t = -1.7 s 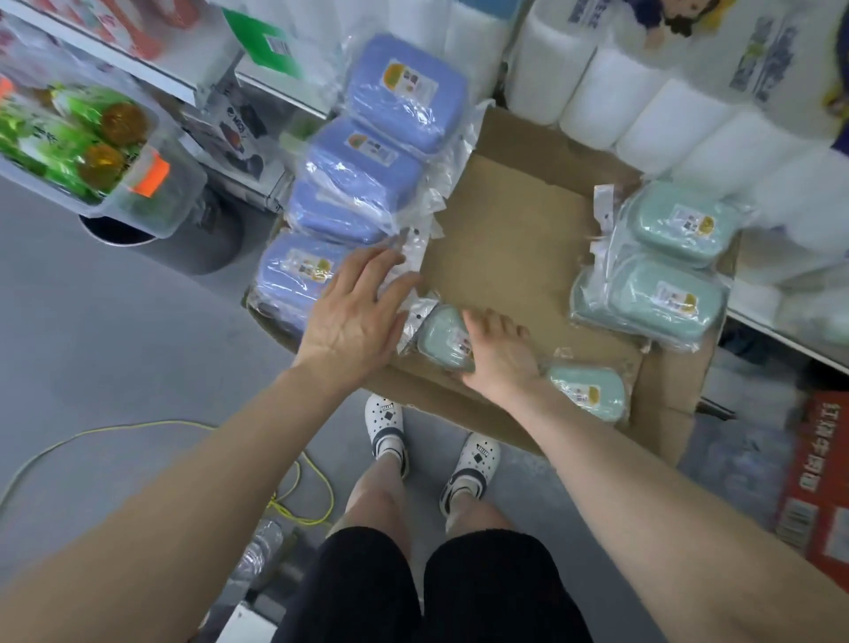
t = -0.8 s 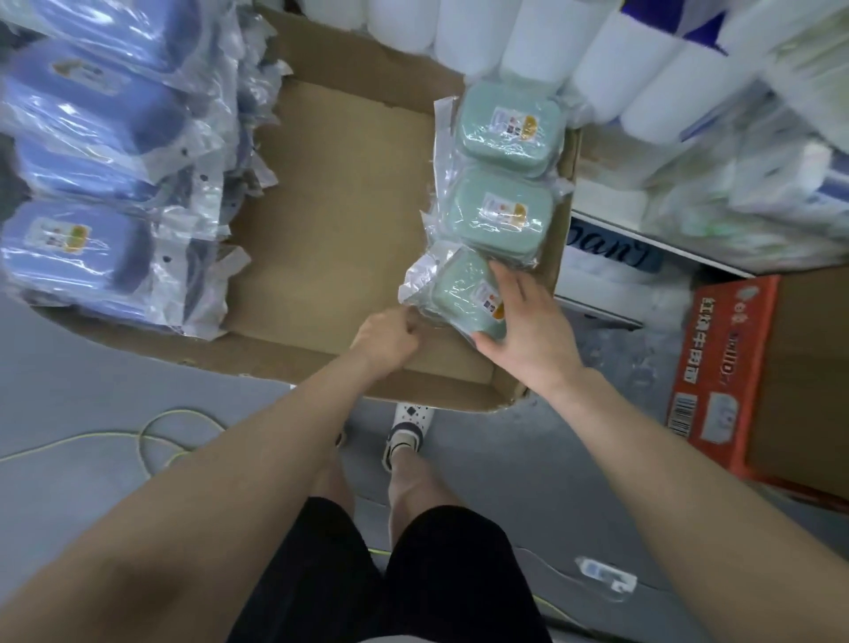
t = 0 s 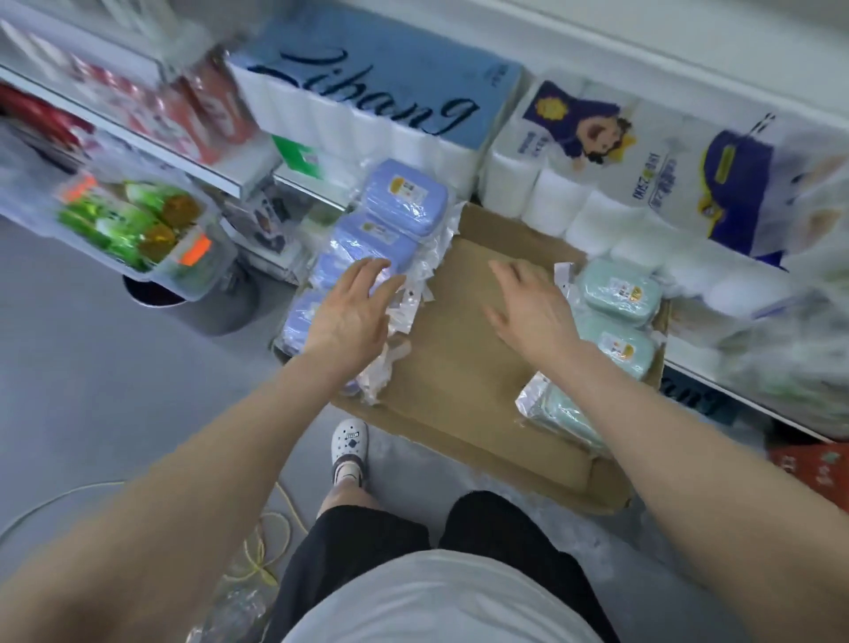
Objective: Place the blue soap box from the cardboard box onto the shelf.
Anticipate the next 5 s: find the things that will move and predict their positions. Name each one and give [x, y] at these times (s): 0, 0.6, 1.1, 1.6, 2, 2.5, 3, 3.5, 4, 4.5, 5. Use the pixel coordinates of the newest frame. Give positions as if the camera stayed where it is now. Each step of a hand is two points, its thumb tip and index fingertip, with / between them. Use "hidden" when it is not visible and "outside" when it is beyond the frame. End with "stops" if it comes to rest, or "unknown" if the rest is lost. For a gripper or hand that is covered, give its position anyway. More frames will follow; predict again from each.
blue soap box: [403, 198] [410, 185] [498, 304] [460, 353] [460, 353] [483, 200] outside outside outside outside outside
blue soap box: [371, 244] [371, 243] [381, 245] [378, 251] [377, 253] [333, 170] outside outside outside outside outside
left hand: [371, 321]/[390, 284] [352, 274]/[364, 227] [371, 273]/[385, 216] [375, 276]/[379, 221] [372, 283]/[376, 224] [340, 210]/[315, 129] outside outside outside outside outside
right hand: [490, 310]/[498, 271] [406, 217]/[430, 154] [475, 297]/[529, 290] [468, 364]/[479, 327] [477, 373]/[454, 349] [460, 231]/[512, 154] outside outside outside outside outside

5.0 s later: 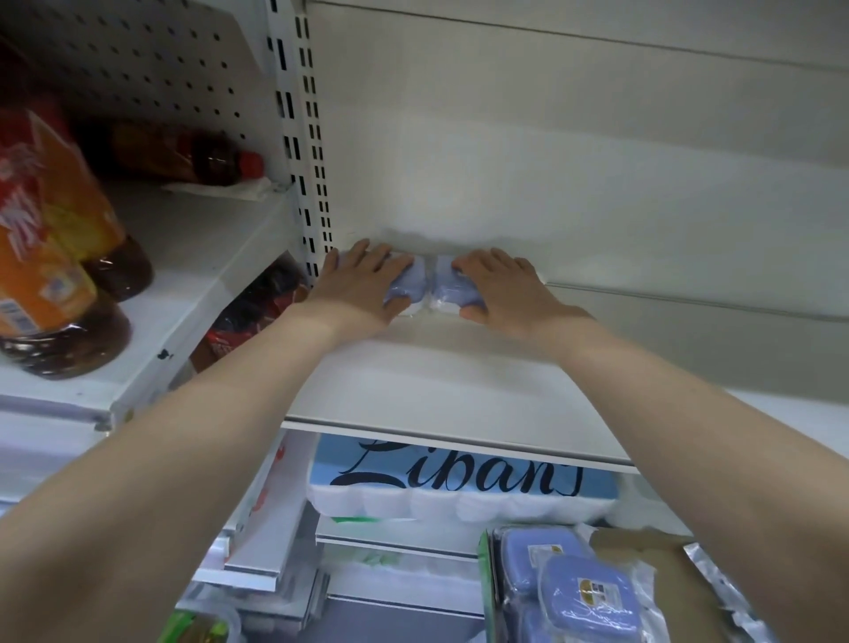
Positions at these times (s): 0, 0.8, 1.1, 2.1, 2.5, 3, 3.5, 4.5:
blue soap box: [460, 282] [478, 286] stops
blue soap box: [590, 597] [590, 597] [590, 597] [679, 584] [681, 383] [621, 386] [665, 390] [471, 260]
blue soap box: outside outside outside outside [513, 432] [524, 399] [601, 433] [396, 254]
left hand: [405, 295]/[406, 254] [532, 537]/[541, 511] outside outside/[563, 641] [534, 486]/[466, 411] [541, 387]/[480, 364] [568, 473]/[612, 363] [382, 281]/[383, 228]
right hand: [465, 309]/[458, 268] [718, 554]/[696, 498] outside/[662, 628] outside/[691, 531] [689, 446]/[701, 354] [631, 427]/[630, 361] [679, 425]/[688, 370] [489, 286]/[477, 253]

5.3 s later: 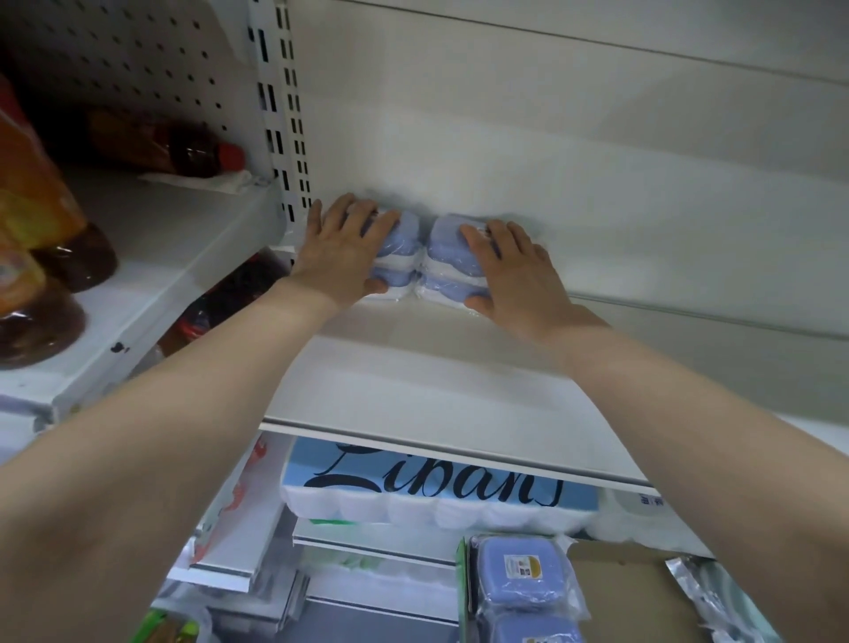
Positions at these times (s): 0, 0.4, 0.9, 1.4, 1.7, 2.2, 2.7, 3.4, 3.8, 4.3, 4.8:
blue soap box: [537, 631] [537, 631] [537, 631] [537, 631] outside [588, 627] outside outside outside [622, 466] [527, 236]
blue soap box: outside outside outside outside outside outside outside outside outside [439, 483] [398, 212]
left hand: [386, 281]/[389, 211] [425, 327]/[425, 258] outside/[544, 598] outside outside outside outside outside outside [490, 583]/[420, 462] [407, 251]/[387, 178]
right hand: [472, 298]/[472, 232] [541, 347]/[551, 276] outside/[753, 567] outside outside/[526, 614] outside/[600, 593] outside outside outside [650, 543]/[660, 431] [541, 278]/[539, 198]

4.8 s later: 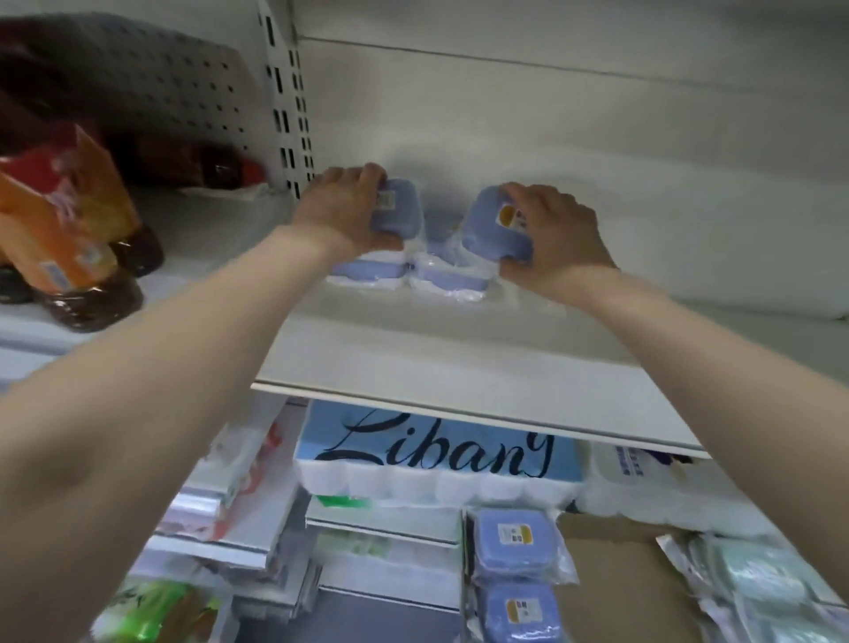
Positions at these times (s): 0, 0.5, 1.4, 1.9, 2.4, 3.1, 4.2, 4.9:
blue soap box: [499, 227] [448, 207] [454, 218] stops
left hand: [398, 241]/[380, 182] [385, 222]/[382, 197] [408, 239]/[403, 207] [561, 461]/[547, 419] outside outside outside outside
right hand: [509, 260]/[505, 194] [466, 223]/[455, 196] [487, 240]/[493, 198] [673, 459]/[663, 401] outside/[548, 640] outside outside outside

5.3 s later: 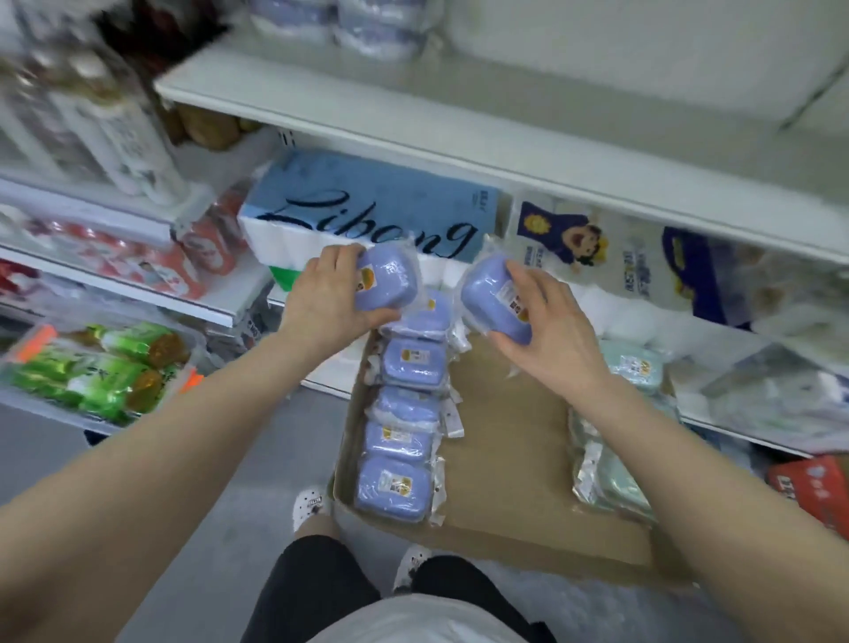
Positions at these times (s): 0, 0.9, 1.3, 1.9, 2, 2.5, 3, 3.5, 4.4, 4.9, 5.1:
blue soap box: [497, 298] outside outside outside outside outside stops
blue soap box: [383, 277] outside outside outside outside outside stops
blue soap box: [406, 407] [406, 407] [406, 407] [406, 407] [406, 407] [406, 407] [406, 407] [401, 397] [490, 450] [493, 443] [490, 443]
blue soap box: [394, 487] [394, 487] [394, 487] [394, 487] [394, 487] [394, 487] [394, 487] [401, 478] [417, 425] [443, 439] [441, 456]
left hand: [396, 315]/[357, 255] outside outside outside outside outside [383, 255]/[377, 224] [378, 517]/[379, 466] [422, 454]/[389, 412] [397, 448]/[448, 412] [424, 457]/[473, 446]
right hand: [496, 335]/[515, 267] outside outside outside outside outside [524, 246]/[517, 212] [416, 423]/[414, 385] [498, 483]/[512, 456] [498, 470]/[512, 430] [493, 471]/[505, 424]

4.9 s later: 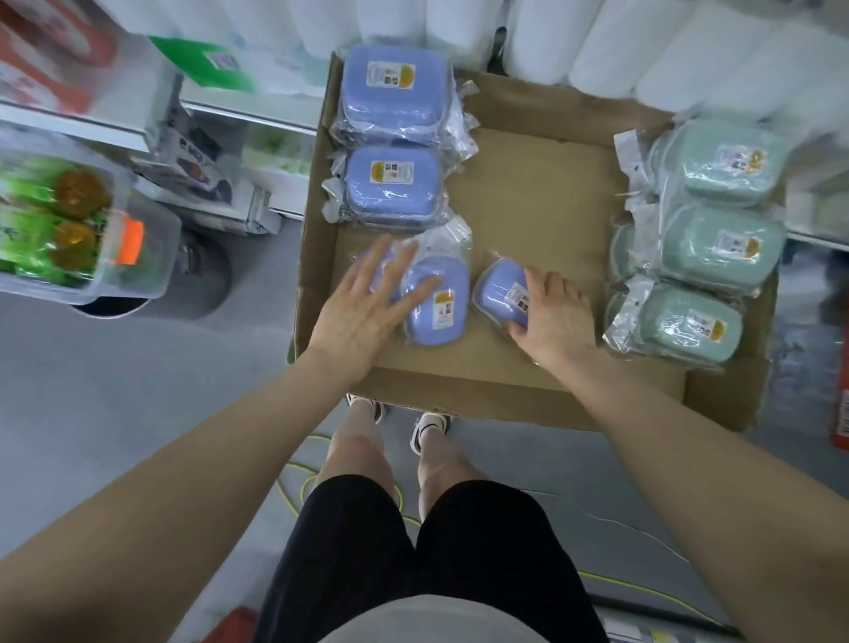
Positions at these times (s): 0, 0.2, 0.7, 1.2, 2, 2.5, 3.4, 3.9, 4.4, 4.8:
blue soap box: [507, 293] [503, 292] [534, 257] outside hidden hidden hidden hidden hidden hidden
blue soap box: [435, 301] [435, 318] [433, 287] outside hidden hidden hidden hidden hidden hidden
blue soap box: [394, 180] [394, 180] [394, 180] [394, 180] [394, 180] [394, 180] [394, 180] [394, 180] [401, 191] [540, 246]
blue soap box: [382, 272] [382, 272] [382, 272] [382, 272] [382, 272] [382, 272] [382, 272] [382, 272] [398, 273] [409, 270]
left hand: [377, 313]/[439, 266] [415, 319]/[477, 304] [394, 315]/[418, 245] [157, 44]/outside unknown
right hand: [512, 325]/[533, 275] [505, 326]/[525, 267] [533, 297]/[567, 226] [477, 27]/outside unknown

